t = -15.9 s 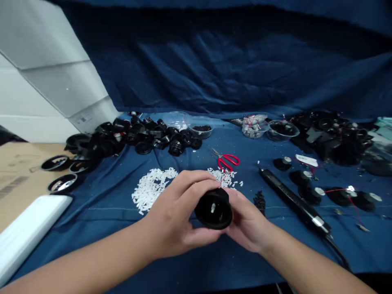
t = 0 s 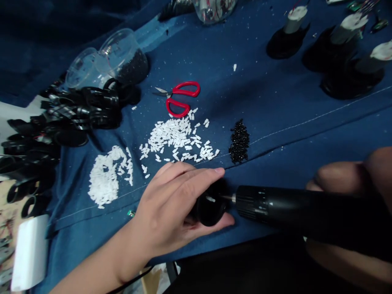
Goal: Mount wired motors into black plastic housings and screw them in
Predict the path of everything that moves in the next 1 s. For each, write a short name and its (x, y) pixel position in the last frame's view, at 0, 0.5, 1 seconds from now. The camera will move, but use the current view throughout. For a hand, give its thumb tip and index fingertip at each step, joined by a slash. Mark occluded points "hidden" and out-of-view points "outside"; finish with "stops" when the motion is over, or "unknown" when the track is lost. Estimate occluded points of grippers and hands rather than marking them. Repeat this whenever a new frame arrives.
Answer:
black round plastic housing: (209, 204) (210, 216) (204, 205)
left hand: (226, 216)/(223, 173) (231, 219)/(226, 188) (224, 207)/(219, 183)

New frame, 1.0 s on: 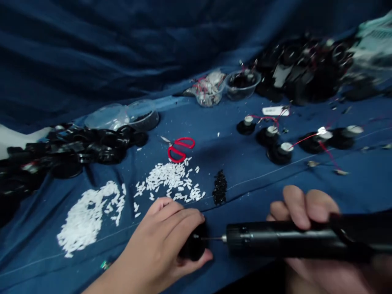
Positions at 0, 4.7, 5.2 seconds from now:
black electric screwdriver: (312, 239) (237, 190) (237, 190)

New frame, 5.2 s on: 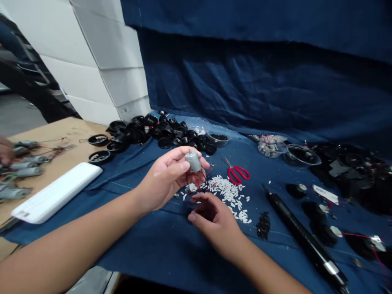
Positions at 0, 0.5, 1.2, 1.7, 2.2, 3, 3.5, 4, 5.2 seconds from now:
small gray wired motor: (193, 162) (194, 166) (188, 168) (178, 167) (171, 160) (166, 154) stops
small gray wired motor: (192, 188) (189, 205) (208, 209) (225, 201) (215, 217) (235, 208) (225, 192) (235, 197) (218, 195)
left hand: (192, 165)/(199, 158) (194, 168)/(201, 162) (191, 170)/(194, 164) (175, 165)/(183, 164) unknown
right hand: (190, 217)/(193, 202) (197, 214)/(196, 212) (202, 214)/(203, 203) (216, 203)/(220, 194) (208, 221)/(209, 210) (220, 204)/(227, 202) (232, 194)/(226, 185) (241, 194)/(231, 190) (223, 190)/(221, 190)

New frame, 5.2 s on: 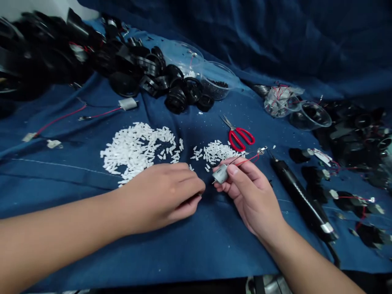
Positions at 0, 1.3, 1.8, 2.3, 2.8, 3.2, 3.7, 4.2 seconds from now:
small gray wired motor: (221, 173) (207, 198) (205, 199) (207, 197) (204, 200) stops
left hand: (199, 196)/(200, 198) (194, 199)/(184, 202) (194, 200)/(185, 203) (194, 199)/(185, 202) (194, 201)/(185, 203) (193, 200)/(185, 201) (193, 202)/(184, 202) (195, 209)/(186, 203)
right hand: (230, 166)/(224, 165) (204, 205)/(206, 192) (200, 205)/(202, 194) (200, 203)/(203, 192) (199, 209)/(200, 195) (199, 207)/(201, 193) (197, 207)/(199, 196) (195, 208)/(197, 200)

